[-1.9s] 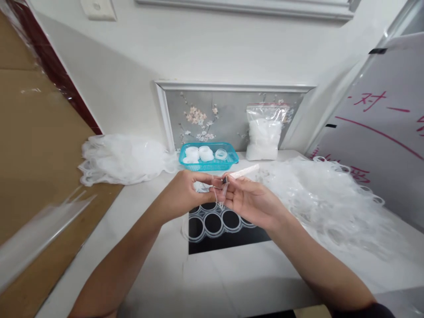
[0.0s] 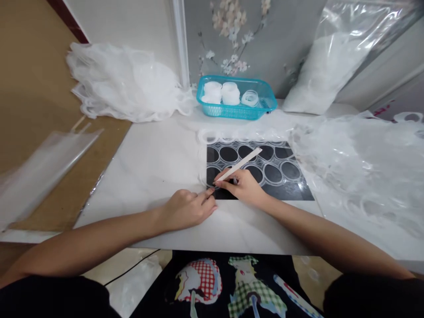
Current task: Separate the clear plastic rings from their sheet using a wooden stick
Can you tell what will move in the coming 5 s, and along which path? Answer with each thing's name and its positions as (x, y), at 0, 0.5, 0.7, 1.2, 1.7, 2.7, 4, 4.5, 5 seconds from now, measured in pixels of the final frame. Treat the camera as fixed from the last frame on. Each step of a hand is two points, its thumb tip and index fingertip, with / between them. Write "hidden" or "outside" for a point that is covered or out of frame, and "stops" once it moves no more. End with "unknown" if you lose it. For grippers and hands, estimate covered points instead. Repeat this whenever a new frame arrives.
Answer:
flat wooden stick: (239, 165) (243, 131) (265, 137) (293, 152) (263, 167) (321, 159) (267, 174) (343, 167) (299, 164)
bunch of clear plastic rings: hidden hidden (259, 151) (269, 172) (249, 175) (293, 168) hidden (315, 173) hidden
left hand: (215, 206)/(208, 201) (214, 210)/(209, 202) (216, 205)/(213, 201) (231, 210)/(229, 193) (233, 210)/(232, 192) (244, 203)/(243, 188) (250, 204)/(251, 185) (269, 203)/(266, 188) (273, 202)/(268, 183)
right hand: (217, 182)/(215, 183) (232, 142)/(227, 142) (252, 131)/(250, 133) (268, 157)/(260, 160) (236, 179)/(234, 179) (301, 151)/(298, 151) (267, 162)/(260, 160) (327, 154)/(320, 159) (279, 171)/(274, 173)

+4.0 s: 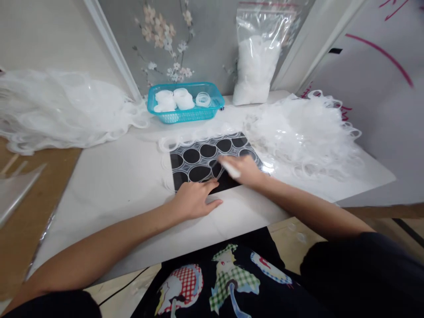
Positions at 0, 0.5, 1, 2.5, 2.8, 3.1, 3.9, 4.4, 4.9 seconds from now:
flat wooden stick: (229, 168) (277, 147) (248, 153) (283, 134) (293, 130) (261, 147) (261, 132) (240, 100) (217, 91)
bunch of clear plastic rings: hidden (262, 157) hidden (281, 152) (272, 157) hidden hidden (226, 124) (181, 122)
left hand: (219, 200)/(218, 183) (235, 194)/(231, 181) (238, 192)/(233, 175) (247, 180)/(242, 167) (248, 181)/(243, 166) (251, 181)/(244, 167) (247, 184)/(242, 167) (205, 122)/(199, 131) (168, 128)/(166, 116)
right hand: (226, 158)/(221, 157) (264, 139)/(262, 145) (236, 163)/(234, 165) (289, 132)/(290, 135) (267, 139)/(265, 143) (249, 154)/(247, 158) (259, 130)/(254, 130) (222, 93)/(223, 97) (189, 73)/(189, 81)

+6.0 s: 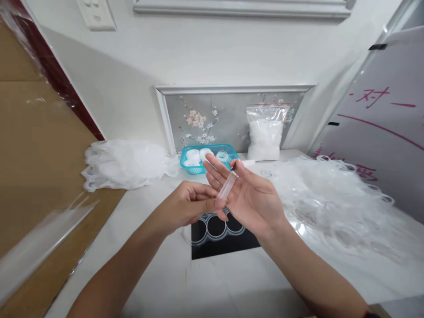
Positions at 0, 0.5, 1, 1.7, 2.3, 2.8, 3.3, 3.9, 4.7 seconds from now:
flat wooden stick: (246, 163) (253, 162) hidden hidden hidden (251, 197) hidden hidden hidden
bunch of clear plastic rings: (227, 187) (231, 188) (229, 192) (190, 170) (194, 181) (207, 194) (216, 188) (221, 195) (206, 175)
left hand: (227, 200)/(227, 207) (225, 205)/(228, 214) (224, 212)/(226, 215) (194, 164)/(191, 171) (208, 178)/(203, 185) (219, 196)/(215, 208) (220, 213)/(226, 218) (227, 232)/(236, 225) (196, 179)/(211, 168)
right hand: (235, 160)/(231, 167) (243, 160)/(237, 165) (251, 163)/(249, 170) (229, 168)/(228, 166) (224, 157)/(209, 177) (221, 158)/(193, 183) (256, 143)/(200, 168) (265, 142)/(211, 176) (197, 190)/(208, 208)

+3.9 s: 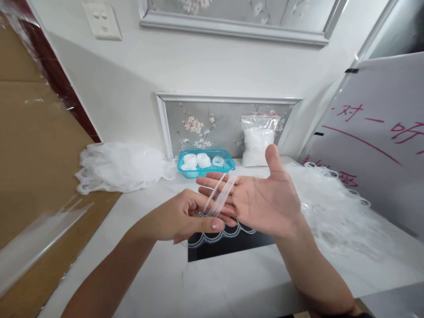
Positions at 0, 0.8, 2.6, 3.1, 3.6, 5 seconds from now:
bunch of clear plastic rings: (221, 195) (205, 177) (201, 150) (198, 153) (193, 164) (192, 158)
left hand: (226, 228)/(233, 223) (196, 182)/(209, 172) unknown
right hand: (259, 148)/(212, 178) (198, 190)/(207, 208) (197, 149)/(196, 146) (191, 154)/(189, 151) (187, 166)/(187, 163) (182, 153)/(179, 147)

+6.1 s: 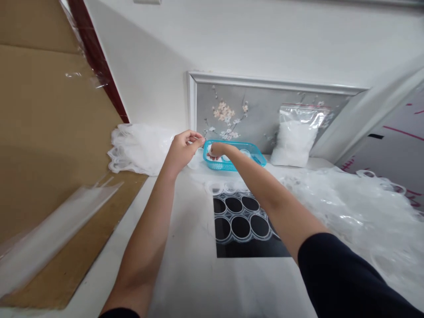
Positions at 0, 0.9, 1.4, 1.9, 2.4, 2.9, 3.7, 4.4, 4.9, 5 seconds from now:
flat wooden stick: hidden (258, 191) (264, 186) (266, 188) (282, 189) (308, 228) (326, 233) (289, 186) (287, 167) (285, 164)
clear die-cut plastic sheet: (248, 216) (248, 216) (248, 216) (248, 216) (248, 216) (251, 213) (258, 229) (257, 231) (258, 223) (259, 223)
clear plastic ring: (197, 142) (194, 144) (217, 155) (220, 158) hidden hidden hidden hidden hidden hidden
left hand: (204, 141)/(203, 140) (199, 140)/(200, 140) (216, 153)/(217, 154) (221, 158)/(214, 162) (225, 160)/(222, 157) (223, 245)/(216, 251) (223, 262)/(217, 270) (220, 202)/(218, 202) (214, 173)/(213, 164) (215, 178)/(214, 168)
right hand: (207, 157)/(211, 160) (219, 155)/(218, 157) (265, 192)/(268, 190) (266, 194)/(268, 190) (283, 195)/(284, 202) (314, 235)/(315, 243) (334, 243)/(334, 250) (287, 201)/(289, 200) (283, 174)/(289, 180) (284, 171)/(283, 180)

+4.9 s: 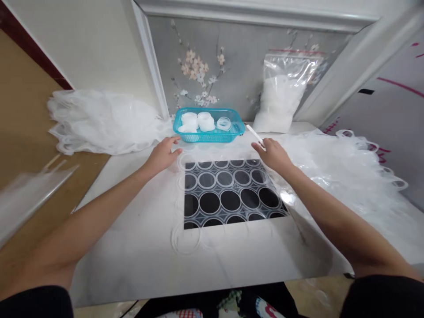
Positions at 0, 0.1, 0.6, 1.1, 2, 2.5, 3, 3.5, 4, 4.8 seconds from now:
flat wooden stick: (255, 135) (251, 132) (207, 178) (193, 165) (200, 176) (198, 159) (224, 176) (225, 177) (250, 146) (249, 180)
bunch of clear plastic rings: hidden hidden hidden hidden hidden (211, 157) (218, 153) (227, 149) (235, 144) (251, 161)
left hand: (180, 149)/(180, 139) (182, 154)/(181, 143) (184, 206)/(190, 197) (181, 207)/(190, 200) (183, 208)/(190, 200) (186, 209)/(191, 202) (204, 213)/(204, 194) (203, 214)/(206, 197) (202, 215)/(205, 197) (227, 219)/(224, 196)
right hand: (255, 144)/(262, 150) (256, 141)/(255, 151) (205, 171)/(203, 170) (187, 173)/(197, 187) (191, 185)/(193, 189) (203, 160)/(198, 163) (212, 182)/(211, 187) (211, 186)/(209, 188) (236, 148)/(229, 150) (229, 186)/(224, 187)

